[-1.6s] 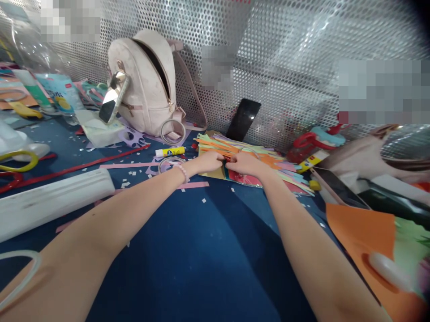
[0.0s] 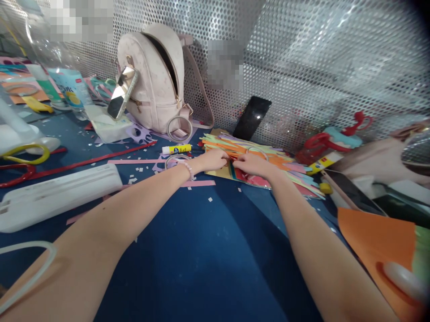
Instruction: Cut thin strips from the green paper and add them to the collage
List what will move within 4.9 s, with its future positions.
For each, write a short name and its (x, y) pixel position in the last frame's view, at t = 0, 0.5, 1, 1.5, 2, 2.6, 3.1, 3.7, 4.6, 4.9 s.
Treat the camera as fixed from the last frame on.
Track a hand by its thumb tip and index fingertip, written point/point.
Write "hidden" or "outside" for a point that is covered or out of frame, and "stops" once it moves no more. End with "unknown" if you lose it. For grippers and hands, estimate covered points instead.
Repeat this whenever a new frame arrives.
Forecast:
right hand: (235, 166)/(239, 171) (234, 163)/(237, 168) (238, 167)/(243, 168) (237, 168)/(242, 171) (241, 165)/(242, 169) (243, 166)/(244, 170) (243, 166)/(244, 170) (242, 165)/(244, 170) (231, 164)/(237, 165) (231, 163)/(235, 160)

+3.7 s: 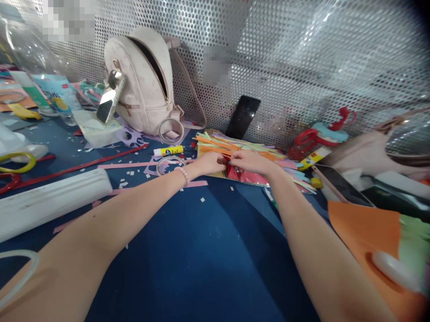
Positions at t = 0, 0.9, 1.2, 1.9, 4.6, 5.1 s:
green paper sheet: hidden hidden hidden (221, 166) (231, 116) (242, 248)
left hand: (230, 169)/(226, 167) (230, 169)/(225, 167) (231, 170)/(225, 168) (225, 158)/(222, 158) (158, 70)/(164, 77) (189, 196)/(195, 178)
right hand: (234, 164)/(235, 169) (223, 163)/(229, 164) (224, 162)/(227, 159) (223, 162)/(225, 156) unknown

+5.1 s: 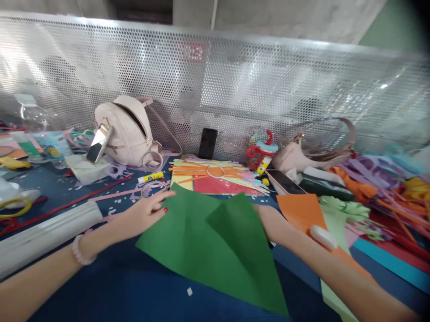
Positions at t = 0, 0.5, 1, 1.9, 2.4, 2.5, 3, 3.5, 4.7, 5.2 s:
green paper sheet: (212, 241) (215, 240) (208, 219) (210, 225) (221, 229) (221, 227) (221, 225) (221, 225) (220, 229) (220, 229)
left hand: (167, 208)/(172, 194) (166, 221)/(176, 221) (175, 225)/(177, 217) (181, 270)/(183, 256) unknown

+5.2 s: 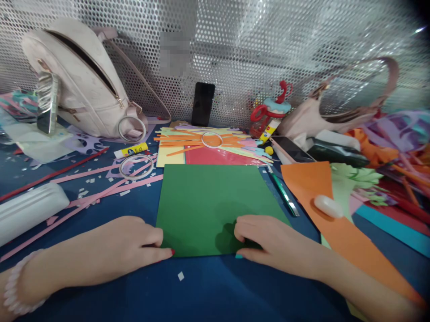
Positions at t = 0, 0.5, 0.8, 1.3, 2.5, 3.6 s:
green paper sheet: (216, 207) (214, 206) (205, 207) (196, 203) (193, 218) (206, 203)
left hand: (157, 252)/(165, 254) (157, 256)/(184, 262) (167, 286)/(189, 287) (165, 282)/(186, 289) (158, 275)/(184, 260) (163, 258)/(158, 273)
right hand: (237, 250)/(248, 249) (241, 243)/(244, 252) (243, 246)/(246, 253) (235, 236)/(229, 239) unknown

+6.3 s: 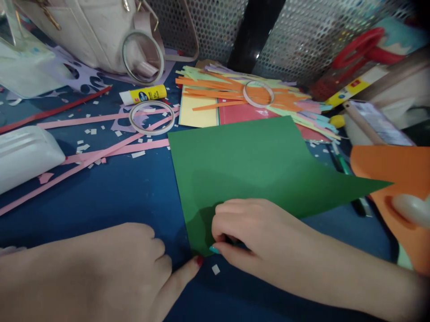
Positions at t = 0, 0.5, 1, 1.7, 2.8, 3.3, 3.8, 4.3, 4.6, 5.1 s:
green paper sheet: (249, 174) (248, 173) (248, 177) (250, 176) (245, 182) (244, 183) (243, 181) stops
right hand: (221, 238)/(230, 253) (216, 239)/(229, 255) (219, 241)/(226, 253) (208, 250)/(226, 243) (277, 220)/(299, 219) (260, 233)/(267, 242) (255, 228)/(265, 245) (265, 251)/(239, 241) (239, 320)/(229, 252) (270, 296)/(248, 248)

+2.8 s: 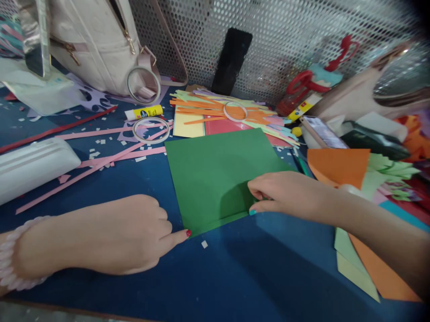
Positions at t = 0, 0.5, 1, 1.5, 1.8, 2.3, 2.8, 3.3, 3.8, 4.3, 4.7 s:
left hand: (163, 243)/(184, 239) (184, 227)/(199, 228) (188, 238)/(210, 230) (189, 238)/(211, 230) (189, 238)/(209, 230) (189, 240)/(212, 232) (187, 239)/(211, 232) (188, 238)/(212, 230) (184, 240)/(207, 233) (206, 239)/(213, 228) (205, 236)/(217, 231)
right hand: (252, 206)/(267, 204) (238, 215)/(244, 222) (235, 212)/(242, 224) (240, 226)/(223, 223) (222, 274)/(215, 230) (244, 255)/(229, 227) (276, 235)/(251, 217) (247, 207)/(253, 217) (244, 207)/(252, 216) stops

